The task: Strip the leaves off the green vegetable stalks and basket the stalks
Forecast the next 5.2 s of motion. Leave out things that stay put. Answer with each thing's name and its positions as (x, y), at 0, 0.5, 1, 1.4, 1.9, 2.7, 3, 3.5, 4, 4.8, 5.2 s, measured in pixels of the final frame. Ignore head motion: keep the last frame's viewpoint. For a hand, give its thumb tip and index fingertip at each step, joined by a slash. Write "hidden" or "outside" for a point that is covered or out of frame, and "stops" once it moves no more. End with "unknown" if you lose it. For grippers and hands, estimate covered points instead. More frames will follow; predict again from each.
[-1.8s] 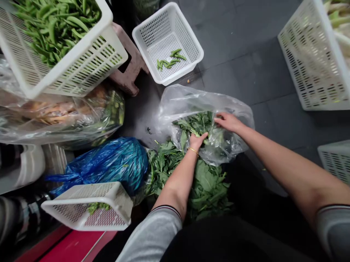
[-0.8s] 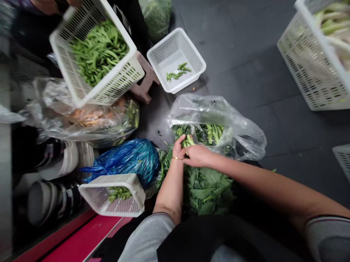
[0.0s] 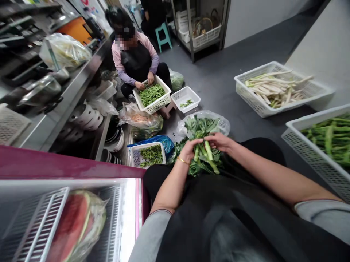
bunch of leafy green stalks: (203, 146) (176, 160) (183, 156) (185, 151) (185, 151) (182, 156) (186, 155) (185, 155) (185, 153) (189, 155) (192, 157)
left hand: (202, 141)/(203, 141) (166, 152)/(171, 152) (172, 150)/(179, 146) (175, 148)/(187, 145) (177, 148)/(187, 146) (171, 150)/(182, 146) (178, 151)/(188, 148) (179, 151)/(186, 148) (180, 152)/(187, 149) (183, 152)/(195, 152) (188, 153)/(196, 150)
right hand: (201, 138)/(207, 140) (205, 139)/(208, 141) (187, 142)/(188, 143) (196, 136)/(196, 138) (193, 142)/(197, 147) (207, 160)/(211, 155) (187, 132)/(192, 136) (185, 128)/(189, 133) (193, 134)/(196, 134) (201, 146)/(204, 151) (197, 129)/(201, 135)

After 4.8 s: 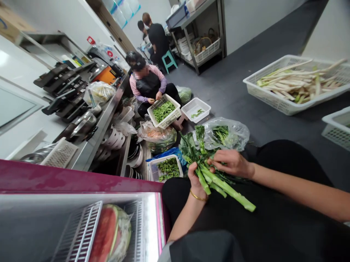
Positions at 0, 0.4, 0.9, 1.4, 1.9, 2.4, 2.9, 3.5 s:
right hand: (214, 157)/(219, 162) (207, 141)/(214, 146) (212, 140)/(216, 144) (213, 146)/(217, 148) (217, 143)/(214, 141) (212, 149)/(215, 152) (208, 147)/(207, 150) (204, 147)/(207, 144)

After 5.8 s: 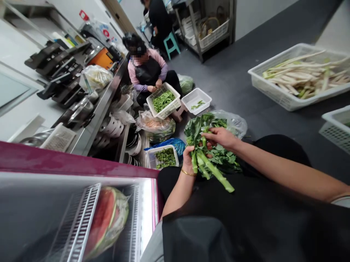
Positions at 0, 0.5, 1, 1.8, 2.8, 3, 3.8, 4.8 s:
bunch of leafy green stalks: (201, 151) (200, 151) (203, 146) (191, 157) (192, 155) (181, 155) (185, 155) (185, 155)
left hand: (193, 149)/(201, 147) (194, 145)/(198, 143) (203, 144)/(210, 139) (190, 165)/(192, 157) (188, 167)/(193, 161) (178, 164)/(186, 162) (182, 159)/(189, 159) (193, 168)/(188, 160)
right hand: (204, 137)/(206, 140) (212, 149)/(213, 145) (226, 154)/(225, 148) (193, 151)/(195, 149) (195, 137)/(197, 144) (205, 154)/(203, 154) unknown

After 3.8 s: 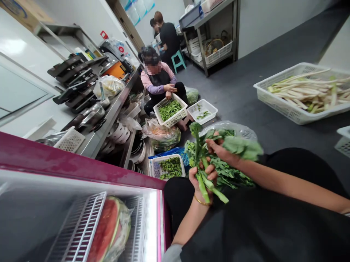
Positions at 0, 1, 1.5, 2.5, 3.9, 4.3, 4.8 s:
bunch of leafy green stalks: (200, 163) (201, 163) (204, 166) (211, 160) (226, 155) (198, 167) (205, 161)
left hand: (197, 167)/(204, 167) (210, 177)/(204, 168) (197, 172)/(204, 174) (207, 163)/(211, 166) (220, 144)/(224, 150) unknown

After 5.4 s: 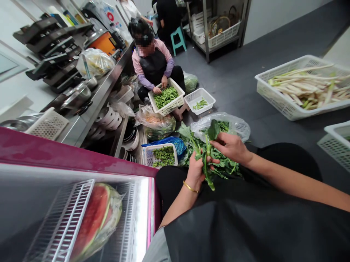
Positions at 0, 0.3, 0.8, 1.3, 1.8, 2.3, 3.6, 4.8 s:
bunch of leafy green stalks: (203, 153) (199, 153) (199, 154) (202, 156) (210, 150) (214, 146) (201, 145) (204, 143)
left hand: (212, 157)/(206, 154) (203, 152)/(202, 152) (203, 150)/(199, 152) (201, 153)/(203, 156) (219, 154)/(214, 153) (221, 139)/(214, 144) (210, 152)/(207, 150) (210, 149)/(209, 149)
right hand: (210, 143)/(216, 147) (214, 159)/(209, 155) (204, 147)/(205, 150) (212, 148)/(210, 147) (223, 148)/(220, 148) unknown

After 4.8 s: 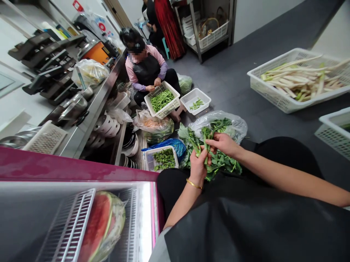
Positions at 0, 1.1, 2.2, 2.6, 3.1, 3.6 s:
bunch of leafy green stalks: (200, 144) (201, 144) (229, 136) (196, 143) (193, 152) hidden
left hand: (206, 150)/(206, 150) (216, 152)/(212, 152) (231, 137)/(228, 144) (202, 145)/(200, 149) (192, 150)/(198, 156) unknown
right hand: (204, 142)/(208, 146) (214, 137)/(219, 145) (254, 128)/(249, 131) (206, 148)/(212, 150) (201, 151)/(203, 153) (214, 172)/(213, 170)

